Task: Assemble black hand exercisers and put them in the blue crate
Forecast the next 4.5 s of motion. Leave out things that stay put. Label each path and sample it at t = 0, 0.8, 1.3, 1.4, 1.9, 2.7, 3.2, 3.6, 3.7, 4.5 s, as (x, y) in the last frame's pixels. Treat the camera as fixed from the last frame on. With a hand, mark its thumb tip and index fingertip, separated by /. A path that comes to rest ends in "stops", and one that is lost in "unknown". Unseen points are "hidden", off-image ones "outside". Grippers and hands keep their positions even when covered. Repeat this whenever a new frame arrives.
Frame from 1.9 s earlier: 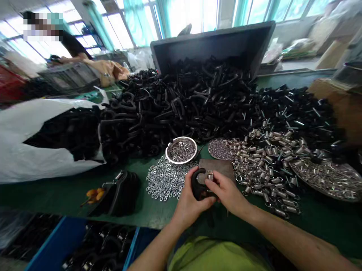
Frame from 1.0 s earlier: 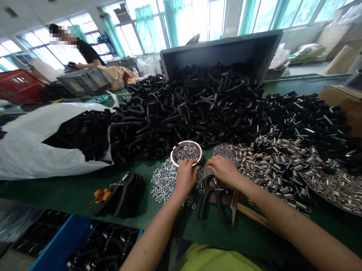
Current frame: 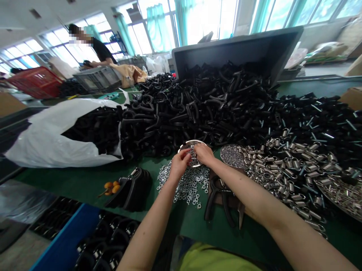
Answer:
wooden-handled hammer: (249, 212) (249, 212) (249, 212) (249, 212) (249, 212) (276, 228) (262, 202) (268, 222) (267, 218) (283, 219)
left hand: (190, 154)/(191, 151) (212, 185)/(212, 187) (221, 190)/(221, 192) (220, 191)/(221, 194) (216, 196)/(222, 189) (211, 199)/(221, 186) (211, 200)/(221, 186) (212, 199)/(213, 188) (212, 200)/(214, 188) (215, 206)/(218, 202)
right hand: (194, 152)/(194, 151) (194, 153)/(194, 150) (225, 174)/(221, 173) (229, 179)/(224, 178) (220, 173)/(221, 175) (267, 226)/(269, 224) (243, 187)/(237, 184) (249, 207)/(240, 195) (252, 205)/(242, 191) (278, 218)/(266, 202)

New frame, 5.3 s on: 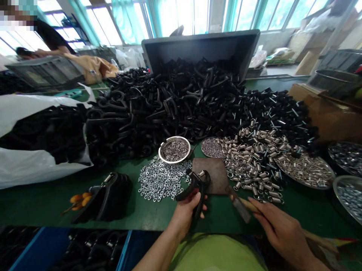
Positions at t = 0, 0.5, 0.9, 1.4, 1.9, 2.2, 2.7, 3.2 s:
black hand exerciser: (196, 189) (209, 184) stops
wooden-handled hammer: (261, 214) (270, 211) (263, 209) stops
left hand: (201, 192)/(202, 190) (218, 199)/(215, 187) (209, 150)/(208, 149) (210, 146)/(211, 146) (203, 161)/(202, 160) (194, 173)/(193, 173) (211, 179)/(210, 178) (210, 179)/(210, 177)
right hand: (257, 214)/(249, 199) (251, 198)/(244, 190) (216, 146)/(216, 147) (217, 144)/(217, 145) (212, 166)/(211, 168) (211, 167)/(210, 168) (209, 168)/(208, 166) (267, 216)/(261, 209)

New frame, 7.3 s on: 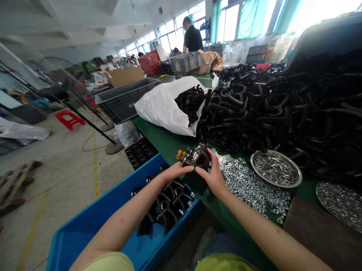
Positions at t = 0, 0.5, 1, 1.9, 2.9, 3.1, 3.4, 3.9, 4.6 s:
stack of black hand exercisers: (197, 157) (190, 164) (163, 181) (127, 240) (133, 233) stops
right hand: (197, 171)/(208, 150) (190, 179)/(207, 155) (179, 197)/(188, 165) (188, 233)/(181, 215) (185, 221)/(184, 216) (185, 221)/(184, 215) (184, 219)/(183, 215) (185, 218)/(182, 213) (186, 213)/(185, 214)

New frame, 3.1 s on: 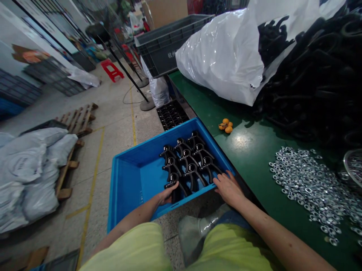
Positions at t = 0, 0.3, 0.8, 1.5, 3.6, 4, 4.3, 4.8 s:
stack of black hand exercisers: (175, 183) (174, 181) (173, 181) (177, 184) (198, 206) (198, 206) hidden hidden
left hand: (179, 184)/(182, 190) (179, 184)/(183, 190) (175, 180)/(176, 186) (183, 182)/(181, 174) (196, 234)/(200, 227) (224, 208)/(225, 201) outside outside

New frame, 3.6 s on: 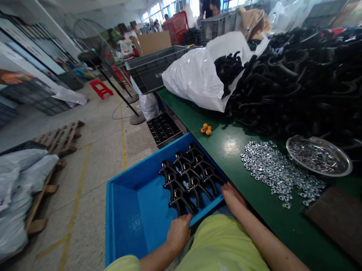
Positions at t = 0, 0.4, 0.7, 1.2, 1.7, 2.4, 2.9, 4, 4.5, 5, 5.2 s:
black plastic exerciser handle: hidden hidden hidden outside outside (293, 214) (294, 212) outside outside outside outside
left hand: (188, 229)/(191, 223) (209, 197)/(210, 192) (340, 173)/(337, 171) outside outside (285, 208)/(292, 210) (292, 208)/(300, 212) outside outside outside outside

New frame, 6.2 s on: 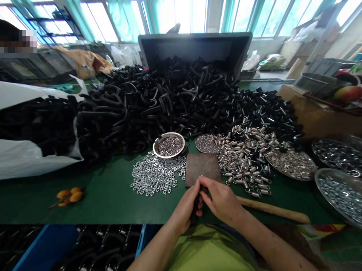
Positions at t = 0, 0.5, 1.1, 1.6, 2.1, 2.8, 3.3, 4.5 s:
black plastic exerciser handle: (196, 202) (198, 197) (190, 190) (191, 192) (187, 196) (190, 191) (188, 184) (195, 179)
steel coil spring: (201, 178) (206, 181) (189, 171) (185, 174) (182, 175) (185, 172) (194, 166) (199, 170)
black-knobbed adjustment screw: hidden hidden (252, 117) (197, 179) (196, 184) (199, 185) (198, 182) (200, 180)
left hand: (198, 181)/(204, 195) (202, 184)/(204, 198) (184, 169)/(196, 179) (188, 174)/(192, 181) (186, 179)/(189, 185) (190, 179)/(191, 182) (201, 188)/(187, 173) (204, 188)/(198, 173)
right hand: (205, 191)/(197, 179) (209, 183)/(206, 177) (252, 119)/(249, 119) (201, 182)/(197, 182) (198, 185)/(193, 179) (200, 181)/(196, 178) (197, 173)/(195, 179) (197, 164)/(198, 166)

